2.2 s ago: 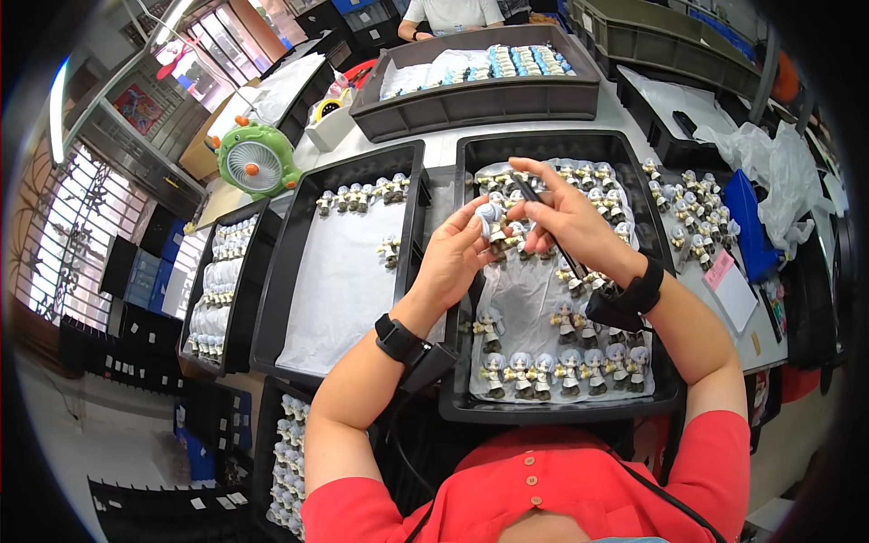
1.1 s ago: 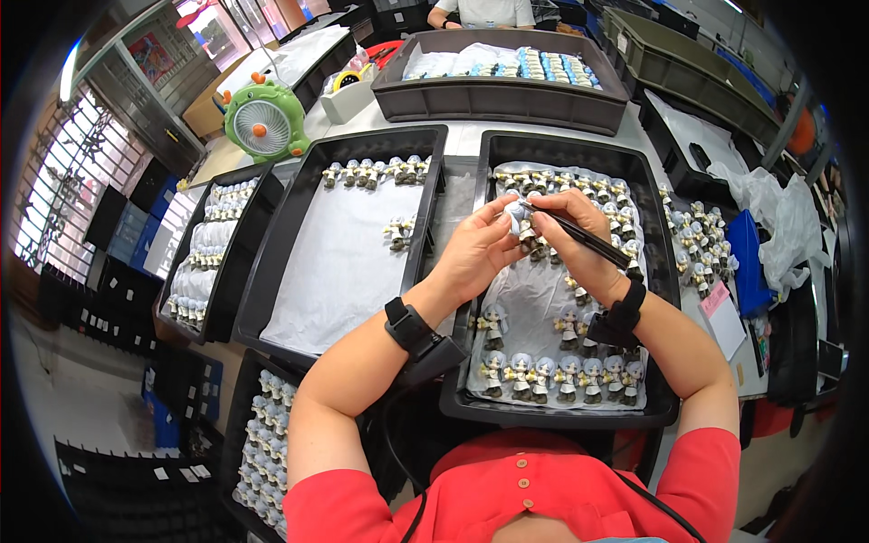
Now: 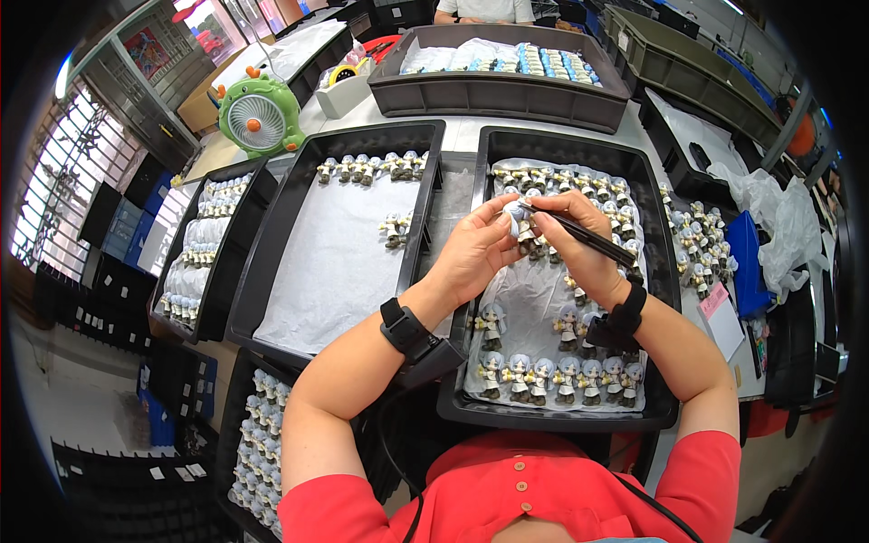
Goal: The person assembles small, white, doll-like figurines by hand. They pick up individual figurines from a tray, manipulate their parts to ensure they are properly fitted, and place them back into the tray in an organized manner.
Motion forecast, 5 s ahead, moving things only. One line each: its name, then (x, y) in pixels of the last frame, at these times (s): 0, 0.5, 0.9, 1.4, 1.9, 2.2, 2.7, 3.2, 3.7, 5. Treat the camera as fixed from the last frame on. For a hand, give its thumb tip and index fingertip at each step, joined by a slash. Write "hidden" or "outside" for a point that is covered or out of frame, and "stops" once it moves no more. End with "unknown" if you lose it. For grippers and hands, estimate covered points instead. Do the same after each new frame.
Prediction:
black pen-like tool: (585, 235) (587, 231) (592, 225) (592, 225) (592, 226) (590, 226) (591, 226) (590, 225) (591, 214) (587, 208)
right hand: (542, 219)/(535, 206) (545, 215)/(537, 205) (548, 209)/(538, 200) (549, 208)/(539, 199) (547, 210)/(538, 201) (547, 209)/(538, 203) (547, 211)/(538, 204) (547, 211)/(538, 203) (558, 200)/(544, 193) (558, 199)/(546, 188)

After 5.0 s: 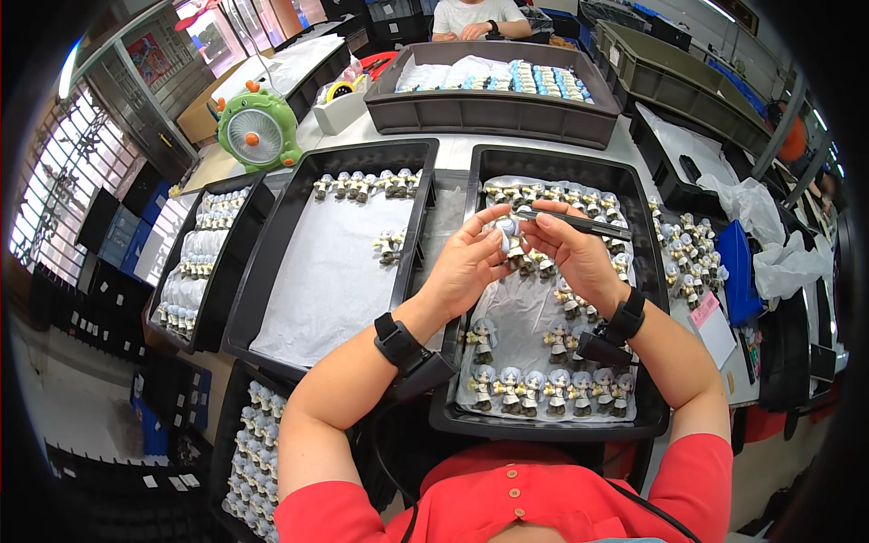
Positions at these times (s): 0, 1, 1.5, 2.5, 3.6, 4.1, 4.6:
black pen-like tool: (576, 224) (578, 239) stops
right hand: (546, 216)/(535, 205) (537, 228)/(533, 213) (529, 234)/(529, 222) stops

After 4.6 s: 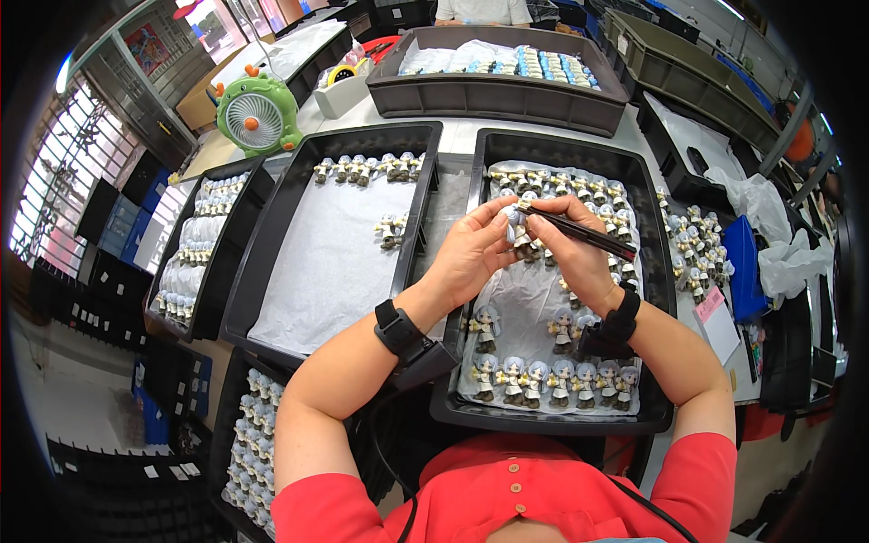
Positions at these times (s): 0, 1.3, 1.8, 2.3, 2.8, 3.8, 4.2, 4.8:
white doll figurine: (516, 225) (500, 228) (501, 227) (518, 225) (518, 229) (528, 245) stops
black pen-like tool: (581, 232) (680, 299) hidden hidden hidden hidden hidden hidden
small red tool: hidden hidden hidden (566, 202) (547, 216) (544, 234) stops
left hand: (505, 212)/(519, 198) (488, 212)/(498, 196) (491, 214)/(499, 195) (506, 211)/(520, 198) (508, 211)/(527, 208) (529, 216)/(541, 233) stops
right hand: (535, 220)/(532, 211) (671, 324)/(681, 332) (676, 281)/(684, 272) (557, 206)/(549, 189) (542, 219)/(546, 209) (549, 232)/(549, 228) (551, 238)/(553, 233) (551, 238)/(551, 236)

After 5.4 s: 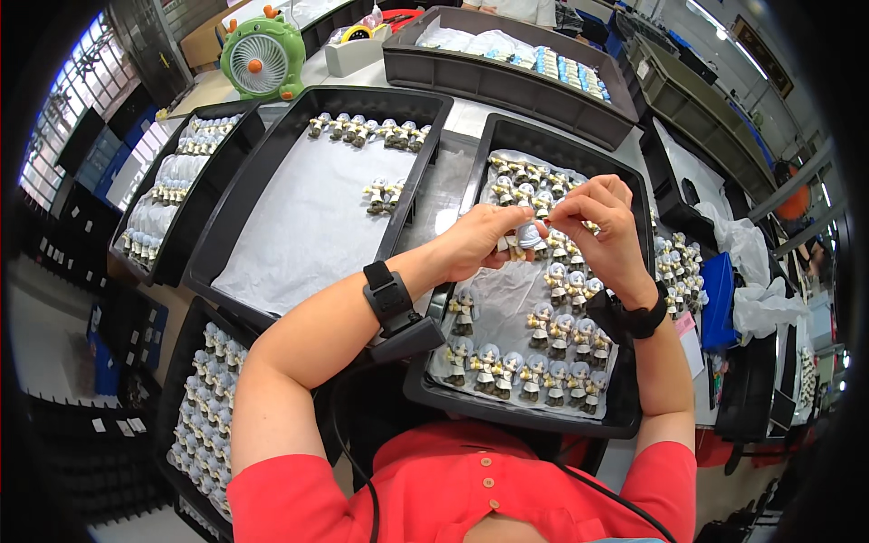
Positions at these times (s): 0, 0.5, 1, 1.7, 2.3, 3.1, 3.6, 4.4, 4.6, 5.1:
white doll figurine: (523, 236) (533, 243) (532, 252) (530, 252) (537, 249) (585, 232) (576, 233) (531, 200) (545, 199) (553, 201)
small red tool: (549, 223) (541, 237) hidden hidden hidden (664, 198) hidden hidden hidden hidden
left hand: (530, 208)/(541, 238) (532, 213)/(540, 241) (538, 225)/(545, 249) (537, 226)/(542, 252) (537, 220)/(544, 249) (518, 195)/(540, 200) (511, 192)/(536, 191) (510, 185)/(514, 178) (512, 187)/(518, 173) (519, 197)/(526, 181)
right hand: (560, 220)/(561, 221) (548, 235)/(553, 232) (546, 246)/(551, 240) (547, 245)/(552, 243) (557, 228)/(561, 230) (642, 182)/(641, 178) (658, 265)/(658, 264) (529, 217)/(530, 178) (535, 201)/(532, 179) (549, 197)/(536, 182)

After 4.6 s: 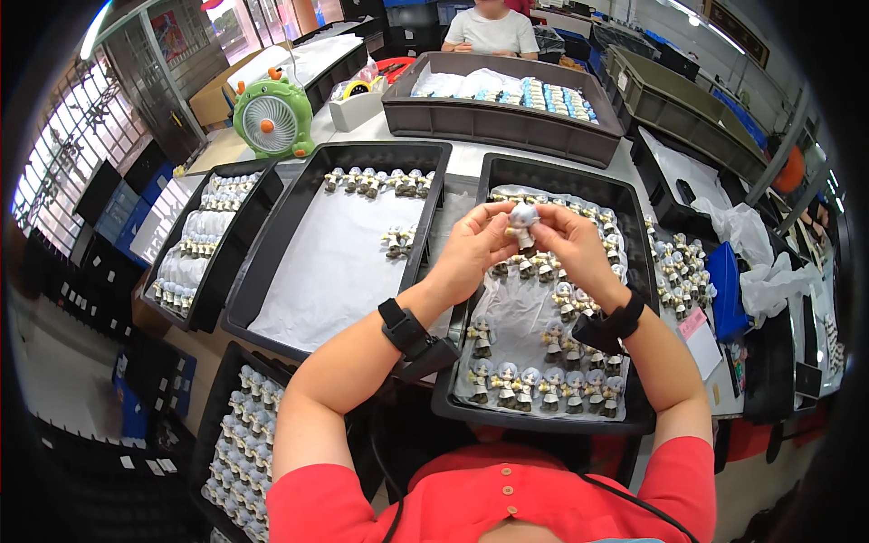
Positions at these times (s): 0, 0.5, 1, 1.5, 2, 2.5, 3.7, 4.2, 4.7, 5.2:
white doll figurine: (523, 225) (531, 226) (524, 223) (368, 186) (369, 242) stops
white doll figurine: (524, 265) (524, 265) (524, 265) (524, 265) (524, 265) (524, 265) (507, 221) (512, 221) stops
left hand: (508, 218)/(513, 205) (514, 227)/(520, 211) (520, 225)/(519, 200) (384, 184)/(378, 173) (375, 233)/(369, 223) (371, 222)/(364, 209) (510, 235)/(494, 199) (497, 221)/(496, 205) (491, 217)/(493, 207) (495, 215)/(521, 227)
right hand: (531, 228)/(526, 209) (542, 222)/(530, 210) (542, 229)/(533, 215) (552, 213)/(539, 209) (536, 239)/(526, 233) (532, 262)/(533, 232) (511, 259)/(525, 176) (509, 262)/(542, 166) (511, 258)/(533, 171) (507, 260)/(537, 172)

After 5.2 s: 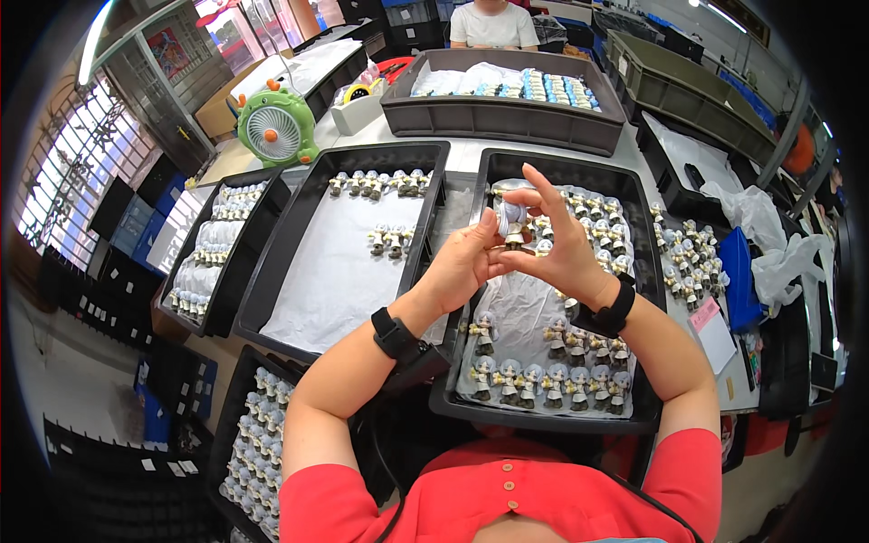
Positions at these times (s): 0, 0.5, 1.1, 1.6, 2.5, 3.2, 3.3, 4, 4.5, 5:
white doll figurine: (512, 223) (509, 225) (500, 216) (501, 222) (498, 219) (502, 226) (503, 225) (490, 215) (358, 236) (362, 240)
left hand: (490, 212)/(520, 223) (490, 211)/(518, 215) (487, 210)/(505, 217) (484, 222)/(512, 224) (497, 227)/(494, 202) (505, 237)/(502, 214) (507, 241)/(502, 218) (501, 219)/(487, 210) (368, 229)/(349, 223) (365, 216)/(351, 209)
right hand: (504, 258)/(529, 166) (504, 264)/(525, 169) (509, 247)/(525, 198) (510, 244)/(521, 218) (515, 226)/(524, 200) (515, 233)/(510, 213) (516, 232)/(511, 214) (519, 226)/(514, 202) (522, 237)/(519, 231) (517, 266)/(507, 222)

